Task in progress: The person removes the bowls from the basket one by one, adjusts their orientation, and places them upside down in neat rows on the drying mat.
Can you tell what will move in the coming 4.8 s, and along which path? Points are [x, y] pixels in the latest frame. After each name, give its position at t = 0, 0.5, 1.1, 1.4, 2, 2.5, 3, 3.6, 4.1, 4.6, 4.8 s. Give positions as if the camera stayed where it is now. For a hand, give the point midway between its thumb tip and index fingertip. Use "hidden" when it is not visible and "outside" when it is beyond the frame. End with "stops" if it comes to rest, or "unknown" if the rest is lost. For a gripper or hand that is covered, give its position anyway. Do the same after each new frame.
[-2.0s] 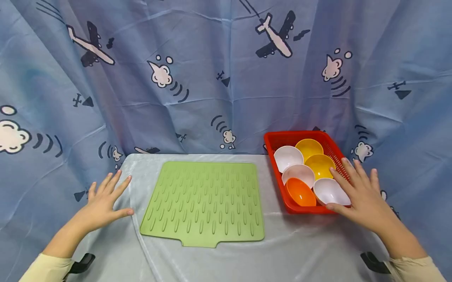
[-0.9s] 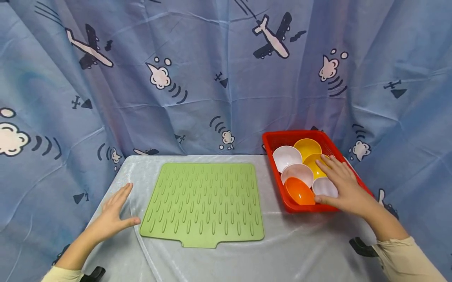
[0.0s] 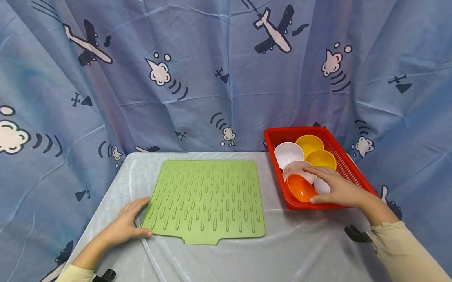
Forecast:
orange bowl: [301, 189] [301, 189] [300, 187] [299, 185] [302, 174] [275, 183] [250, 197] [244, 198] [240, 199] [234, 204] [232, 202]
left hand: [160, 215] [160, 215] [160, 215] [161, 215] [162, 215] [162, 214] [173, 196] [203, 187] [226, 198] [231, 206] [229, 203]
right hand: [313, 183] [307, 183] [306, 187] [305, 185] [307, 173] [281, 182] [257, 194] [250, 197] [247, 198] [241, 203] [240, 202]

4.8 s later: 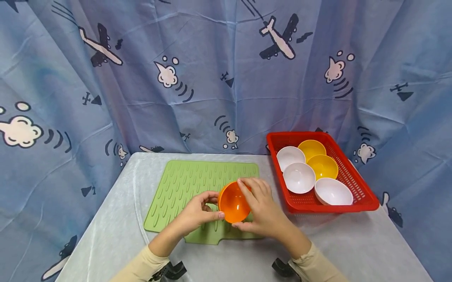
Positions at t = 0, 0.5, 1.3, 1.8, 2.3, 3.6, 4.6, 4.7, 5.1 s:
orange bowl: [234, 202] [231, 200] [229, 197] [203, 179] [183, 166] [178, 170] stops
left hand: [231, 204] [229, 204] [225, 197] [201, 179] [182, 167] [177, 168] [185, 163] stops
right hand: [242, 202] [248, 195] [244, 196] [218, 179] [197, 165] [191, 170] [192, 170] [193, 170] [199, 168]

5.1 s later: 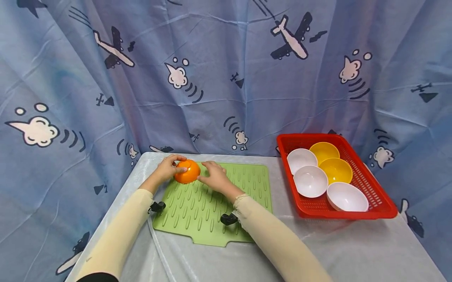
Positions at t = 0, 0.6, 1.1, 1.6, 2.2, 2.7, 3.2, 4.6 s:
white bowl: [310, 182] [310, 182] [310, 182] [310, 182] [310, 182] [310, 182] [310, 179] [312, 155]
right hand: [207, 169] [222, 166] [259, 164] [302, 168] [320, 178] [323, 179] [319, 180] [320, 156]

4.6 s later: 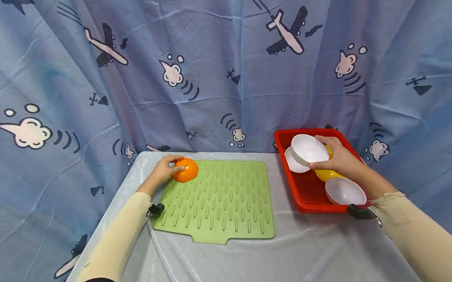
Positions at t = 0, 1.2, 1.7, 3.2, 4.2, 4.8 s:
white bowl: [309, 150] [259, 181] [247, 191] [248, 196] [240, 195] [240, 197]
left hand: [192, 162] [190, 162] [198, 165] [241, 199] [239, 200] [238, 203]
right hand: [318, 151] [270, 180] [258, 191] [257, 197] [265, 186] [259, 194]

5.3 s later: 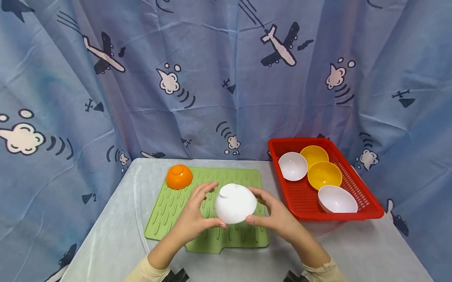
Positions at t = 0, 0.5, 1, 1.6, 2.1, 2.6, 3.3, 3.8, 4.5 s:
white bowl: [235, 203] [233, 202] [231, 201] [220, 183] [213, 173] [214, 174] [213, 176] stops
left hand: [231, 204] [230, 202] [229, 200] [219, 183] [215, 174] [215, 174] [213, 178] [217, 172] [221, 170]
right hand: [254, 202] [251, 202] [249, 201] [238, 184] [230, 174] [229, 174] [228, 178] [227, 178] [227, 171]

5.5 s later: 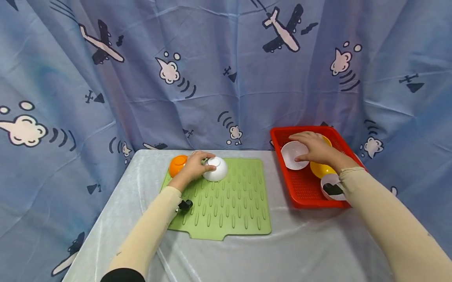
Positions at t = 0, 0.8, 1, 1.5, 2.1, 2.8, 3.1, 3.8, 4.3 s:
white bowl: [295, 155] [294, 154] [293, 154] [294, 142] [269, 156] [243, 185] [241, 190] stops
left hand: [223, 162] [223, 162] [223, 162] [224, 162] [223, 162] [223, 162] [222, 162] [230, 184] [238, 196]
right hand: [299, 149] [303, 155] [302, 154] [303, 143] [278, 158] [252, 185] [250, 191] stops

